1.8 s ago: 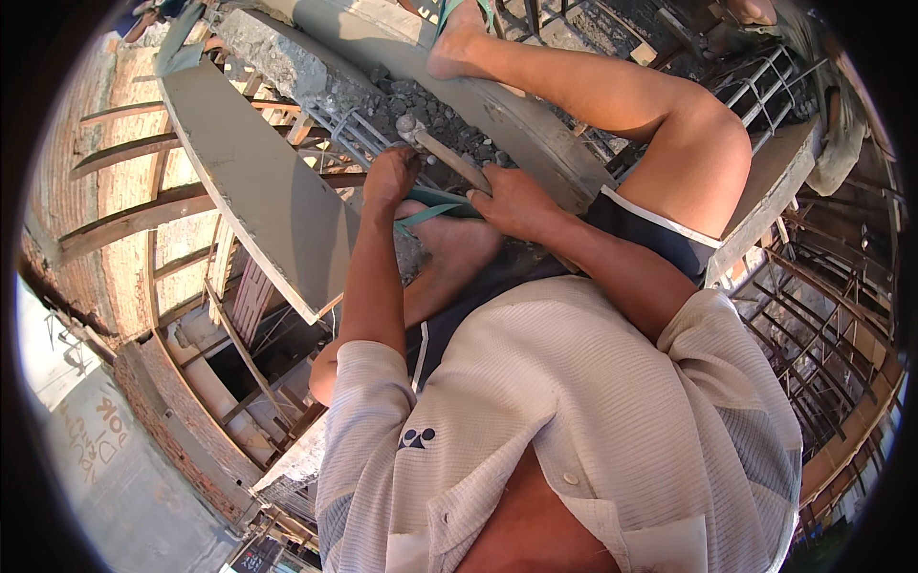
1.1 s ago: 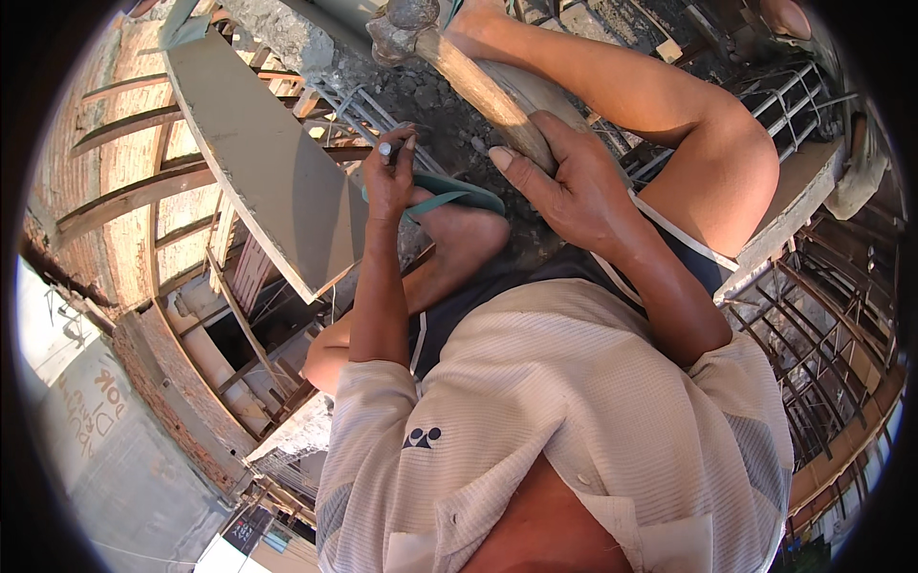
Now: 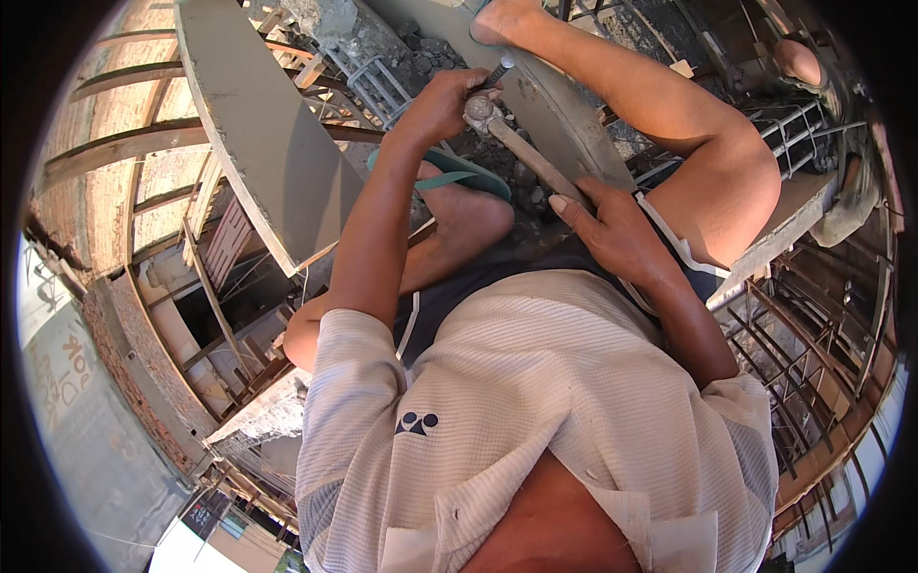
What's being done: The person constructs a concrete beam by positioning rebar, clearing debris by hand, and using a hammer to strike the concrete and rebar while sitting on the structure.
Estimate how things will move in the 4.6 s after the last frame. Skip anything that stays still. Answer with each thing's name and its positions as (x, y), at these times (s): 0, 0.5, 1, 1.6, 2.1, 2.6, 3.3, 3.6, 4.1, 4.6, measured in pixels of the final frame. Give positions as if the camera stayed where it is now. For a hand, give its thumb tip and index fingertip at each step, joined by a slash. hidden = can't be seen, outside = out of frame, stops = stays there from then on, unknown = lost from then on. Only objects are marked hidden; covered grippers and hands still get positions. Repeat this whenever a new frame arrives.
hammer with plain wooden handle: (536, 162) (602, 119) (634, 100) (458, 94) (539, 68) (555, 163) (596, 187) (498, 109) (346, 168) (227, 158)
steel rod chisel: (488, 80) (492, 80) (404, 85) (400, 92) (387, 68) (363, 102) (345, 131) (368, 125) (387, 127) (358, 121)
left hand: (495, 94)/(497, 85) (503, 85)/(505, 78) (425, 88)/(429, 83) (418, 92)/(420, 84) (404, 72)/(403, 66) (237, 174)/(254, 170) (354, 125)/(361, 129) (370, 123)/(370, 126) (403, 142)/(404, 136) (364, 124)/(376, 127)
right hand: (556, 193)/(574, 196) (604, 145)/(594, 160) (617, 126)/(605, 150) (470, 123)/(495, 115) (531, 115)/(539, 120) (562, 184)/(567, 181) (557, 175)/(568, 175) (495, 131)/(507, 123) (360, 193)/(368, 182) (260, 186)/(270, 157)

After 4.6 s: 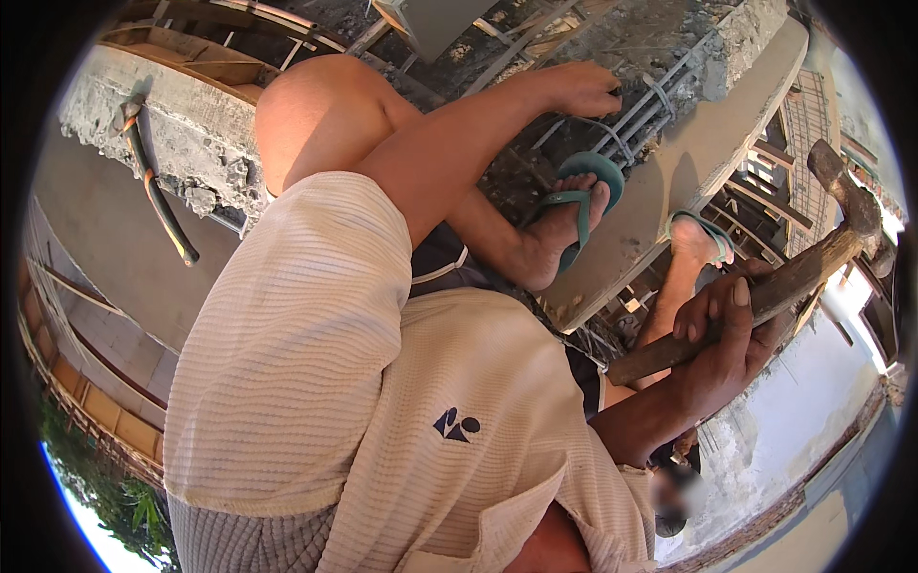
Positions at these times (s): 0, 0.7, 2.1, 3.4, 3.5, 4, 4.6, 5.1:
hammer with plain wooden handle: (786, 284) (648, 199) (542, 272) (545, 249) (546, 250) (544, 285) (589, 300) (729, 152)
steel rod chisel: (614, 92) (590, 103) (560, 46) (680, 180) (687, 185) hidden (224, 71) (222, 56)
left hand: (615, 108)/(598, 105) (602, 124)/(595, 119) (579, 36)/(572, 60) (734, 148)/(690, 167) (748, 144)/(688, 169) unknown
right hand: (743, 283)/(745, 262) (629, 211)/(628, 198) (531, 262)/(528, 264) (533, 244)/(526, 247) (535, 245)/(527, 248) (544, 266)/(539, 264) (585, 314)/(585, 297) (706, 219)/(702, 205)

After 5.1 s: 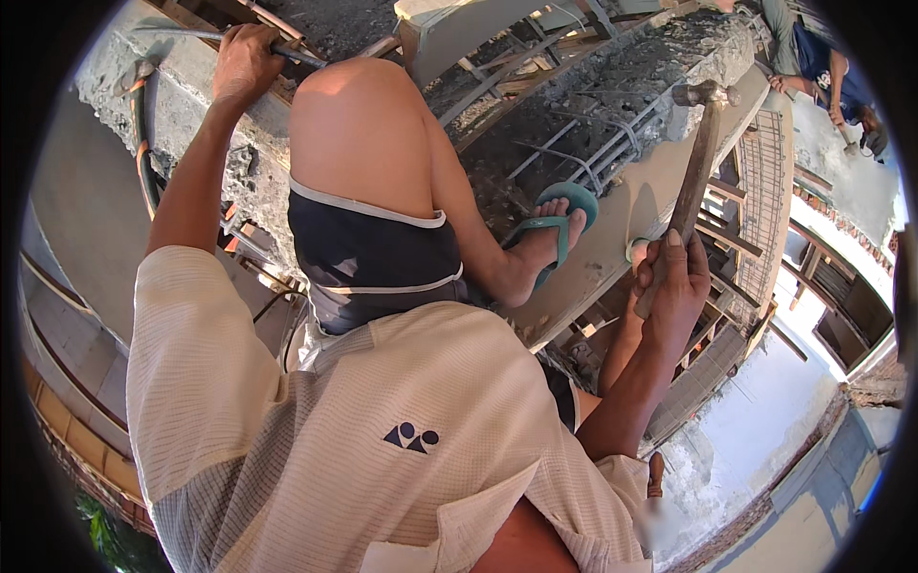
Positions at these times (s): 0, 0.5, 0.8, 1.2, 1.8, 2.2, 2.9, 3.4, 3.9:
hammer with plain wooden handle: (693, 179) (757, 27) (569, 135) outside (633, 41) (617, 109) (646, 195) (608, 236) (677, 387)
left hand: (274, 48)/(274, 37) (277, 51)/(266, 46) (286, 48)/(273, 46) (281, 50)/(270, 44) (283, 47)/(265, 50) (287, 44)/(270, 45) (279, 51)/(263, 46) (278, 47)/(253, 55) unknown
right hand: (673, 233)/(669, 223) (716, 57)/(754, 57) (590, 162)/(600, 140) (673, 20)/(711, 3) (648, 83)/(656, 63) (625, 147)/(629, 114) (640, 251)/(652, 238) (598, 269)/(591, 274) (632, 354)/(634, 344)

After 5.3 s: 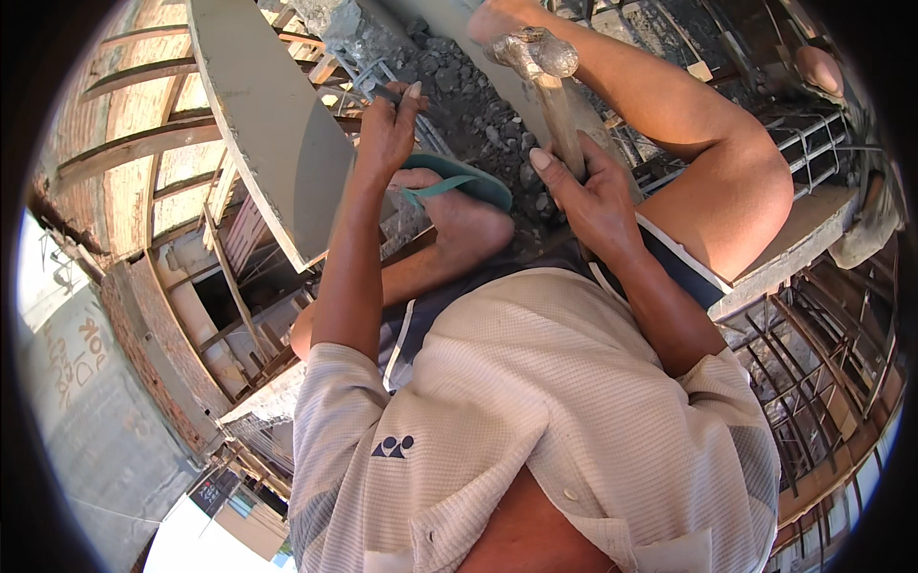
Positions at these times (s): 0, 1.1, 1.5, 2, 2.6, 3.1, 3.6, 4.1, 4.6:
hammer with plain wooden handle: (561, 126) (429, 24) (417, 79) (447, 114) (520, 37) (516, 61) (470, 71) (530, 38) (515, 8)
steel rod chisel: (403, 93) (400, 96) (395, 103) (403, 100) (440, 103) (409, 115) (416, 116) (422, 113) (416, 117)
left hand: (417, 86)/(419, 99) (422, 95)/(422, 100) (415, 95)/(416, 99) (426, 97)/(425, 98) (461, 103)/(452, 98) (435, 113)/(433, 120) (442, 120)/(438, 120) (449, 113)/(441, 110) (439, 115)/(440, 113)
right hand: (534, 159)/(542, 159) (400, 140)/(389, 80) (437, 156)/(423, 125) (460, 175)/(456, 143) (509, 115)/(493, 67) (505, 137)/(509, 115) (464, 167)/(480, 131) (538, 110)/(501, 121) (524, 88)/(495, 112)

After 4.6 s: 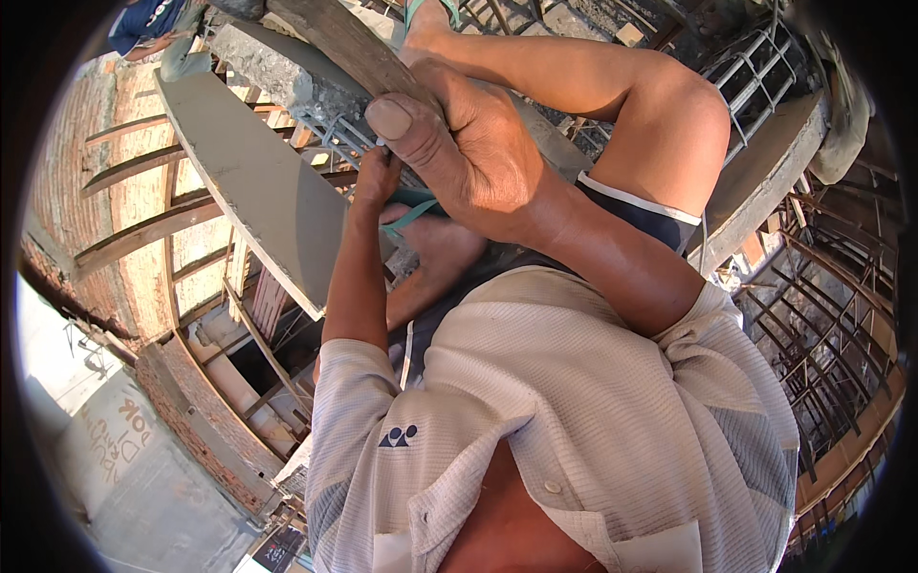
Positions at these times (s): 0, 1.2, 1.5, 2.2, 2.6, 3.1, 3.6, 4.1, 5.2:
hammer with plain wooden handle: (370, 60) (425, 90) (393, 99) (414, 140) (386, 127) (451, 106) (426, 124) (363, 187) (385, 398)
steel rod chisel: (387, 155) (373, 155) (360, 144) (374, 146) (372, 145) (347, 147) (259, 244) (250, 374) (345, 419)
left hand: (407, 148)/(408, 146) (391, 149)/(387, 149) (380, 136)/(379, 139) (395, 137)/(389, 135) (393, 139)/(387, 138) (379, 133)/(377, 137) (350, 130)/(364, 136) (252, 245)/(274, 215) (373, 387)/(370, 402)
right hand: (375, 119)/(398, 137) (436, 118)/(451, 130) (410, 137)/(424, 136) (404, 144)/(431, 171) (390, 147)/(419, 144) (429, 120)/(458, 141) (432, 150)/(436, 137) (397, 228)/(391, 199) (408, 264)/(400, 253)

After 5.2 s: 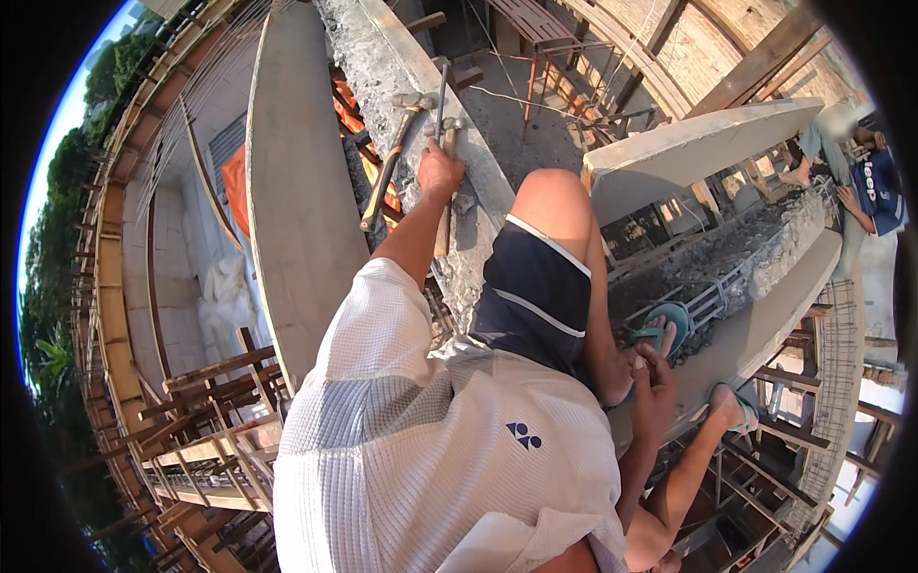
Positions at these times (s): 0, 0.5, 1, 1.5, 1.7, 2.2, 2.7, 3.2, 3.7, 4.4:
steel rod chisel: (440, 115) (425, 117) (430, 107) (400, 117) (449, 135) (470, 178) (499, 215) hidden hidden hidden
left hand: (454, 156)/(430, 138) (420, 147)/(416, 142) (426, 143)/(418, 131) (400, 152)/(396, 143) (451, 191)/(446, 181) (470, 210)/(459, 194) (621, 324)/(629, 290) (687, 376)/(682, 357) (692, 370)/(680, 357) (671, 321)/(649, 309)
right hand: (639, 363)/(643, 348) (631, 370)/(631, 360) (634, 378)/(634, 369) (634, 398)/(634, 387) (636, 400)/(636, 390) (642, 426)/(648, 414) (658, 520)/(670, 510) outside outside (777, 344)/(782, 339)

